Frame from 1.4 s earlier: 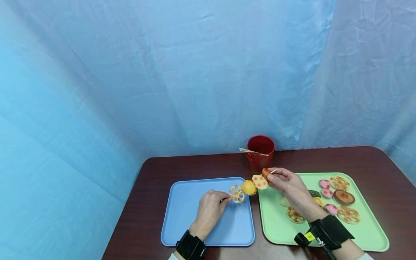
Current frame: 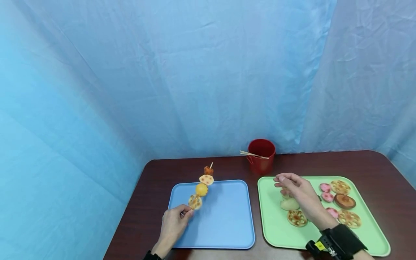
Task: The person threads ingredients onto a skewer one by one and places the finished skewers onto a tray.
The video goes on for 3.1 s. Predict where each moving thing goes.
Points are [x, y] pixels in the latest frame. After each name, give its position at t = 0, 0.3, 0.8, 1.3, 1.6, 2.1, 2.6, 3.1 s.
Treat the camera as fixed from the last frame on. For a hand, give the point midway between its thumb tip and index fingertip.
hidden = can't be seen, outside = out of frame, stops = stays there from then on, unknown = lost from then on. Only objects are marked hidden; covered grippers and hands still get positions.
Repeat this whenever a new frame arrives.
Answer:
loaded skewer with lotus slices, yellow ball and meat: [201, 192] [190, 198] [182, 205] [179, 206] stops
left hand: [195, 211] [186, 218] [179, 225] [177, 225] [174, 217] [204, 186] [225, 179] [236, 179]
right hand: [278, 177] [278, 177] [277, 177] [277, 178] [278, 177] [276, 167] [265, 160] [269, 159]

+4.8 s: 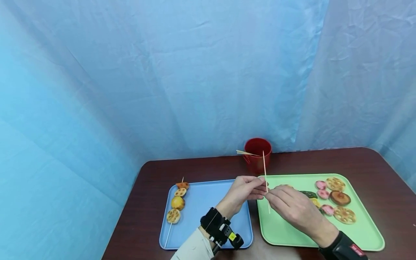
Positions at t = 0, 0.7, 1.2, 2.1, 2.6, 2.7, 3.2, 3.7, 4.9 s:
bamboo skewer: [266, 182] [259, 176] [256, 179] [245, 190] [243, 191] [243, 191] [244, 191] [246, 191] [249, 195]
lotus root slice: [284, 190] [284, 190] [284, 190] [284, 190] [283, 188] [282, 188] [283, 184] [286, 175] [284, 173]
left hand: [268, 182] [263, 188] [251, 191] [237, 198] [234, 199] [234, 200] [234, 199] [237, 199] [239, 201]
right hand: [269, 198] [275, 189] [282, 188] [282, 186] [282, 190] [282, 190] [282, 181] [288, 169] [287, 168]

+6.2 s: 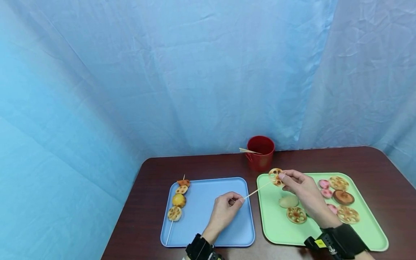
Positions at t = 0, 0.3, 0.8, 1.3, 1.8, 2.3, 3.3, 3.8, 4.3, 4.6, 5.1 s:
lotus root slice: [277, 178] [278, 178] [278, 178] [276, 177] [267, 182] [258, 188] [250, 191] stops
pale potato slice: [289, 201] [289, 201] [289, 201] [289, 201] [289, 201] [289, 201] [289, 201] [287, 202] [286, 200] [285, 199] [285, 189]
left hand: [245, 199] [246, 198] [248, 199] [250, 199] [253, 196] [254, 195] [245, 197] stops
right hand: [280, 175] [280, 175] [281, 176] [279, 175] [268, 180] [261, 185] [284, 192] [286, 199] [285, 200] [284, 199] [283, 186]

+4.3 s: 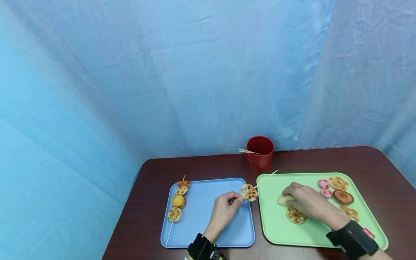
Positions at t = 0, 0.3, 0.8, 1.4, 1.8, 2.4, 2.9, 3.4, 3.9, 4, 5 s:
bamboo skewer: [249, 192] [249, 192] [249, 193] [251, 195] [253, 198] [253, 199] [255, 197] [258, 196] [258, 195] [258, 195] [249, 194]
lotus root slice: [249, 192] [249, 192] [249, 193] [251, 195] [253, 198] [253, 199] [255, 197] [258, 196] [258, 195] [258, 195] [249, 194]
pale potato slice: [285, 200] [285, 199] [285, 189] [285, 177] [286, 174] [285, 174] [279, 179] [274, 183] [268, 187] [268, 187] [259, 185]
left hand: [244, 198] [244, 198] [245, 200] [246, 202] [248, 203] [248, 205] [250, 203] [253, 202] [253, 202] [253, 202] [245, 201]
right hand: [284, 200] [284, 199] [283, 186] [288, 172] [289, 169] [287, 170] [282, 174] [276, 181] [269, 182] [269, 182] [287, 199]

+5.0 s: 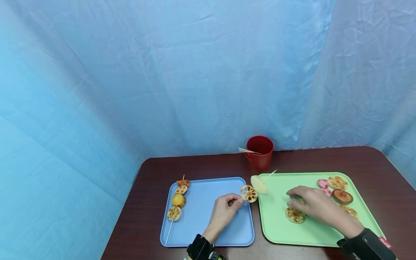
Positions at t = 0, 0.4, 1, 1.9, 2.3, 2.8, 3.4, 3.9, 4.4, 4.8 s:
lotus root slice: [296, 214] [295, 215] [295, 213] [296, 190] [293, 187] [293, 176] [289, 173] [284, 174] [278, 178] [275, 180]
right hand: [287, 199] [291, 210] [291, 213] [289, 188] [289, 178] [294, 168] [291, 166] [288, 167] [281, 172] [277, 174]

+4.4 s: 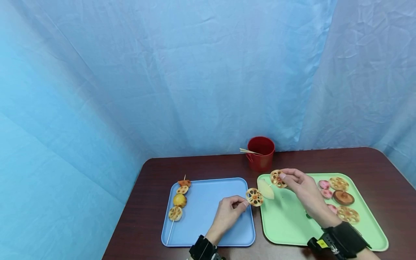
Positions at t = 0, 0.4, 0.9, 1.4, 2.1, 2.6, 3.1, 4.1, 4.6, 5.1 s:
bamboo skewer: [254, 197] [255, 197] [254, 198] [254, 200] [245, 198] [226, 198] [207, 202] [197, 208] stops
lotus root slice: [254, 197] [255, 197] [254, 198] [254, 200] [245, 198] [226, 198] [207, 202] [197, 206] stops
pale potato slice: [265, 188] [265, 189] [265, 190] [264, 191] [256, 190] [235, 188] [212, 190] [200, 195] stops
lotus root slice: [279, 178] [276, 180] [275, 182] [274, 183] [265, 181] [241, 178] [216, 179] [202, 184] stops
left hand: [250, 203] [249, 203] [249, 204] [248, 206] [240, 205] [223, 206] [206, 211] [198, 215] [201, 195] [230, 165]
right hand: [282, 173] [278, 174] [276, 177] [276, 179] [272, 177] [280, 176] [278, 176] [279, 177] [281, 177] [286, 178]

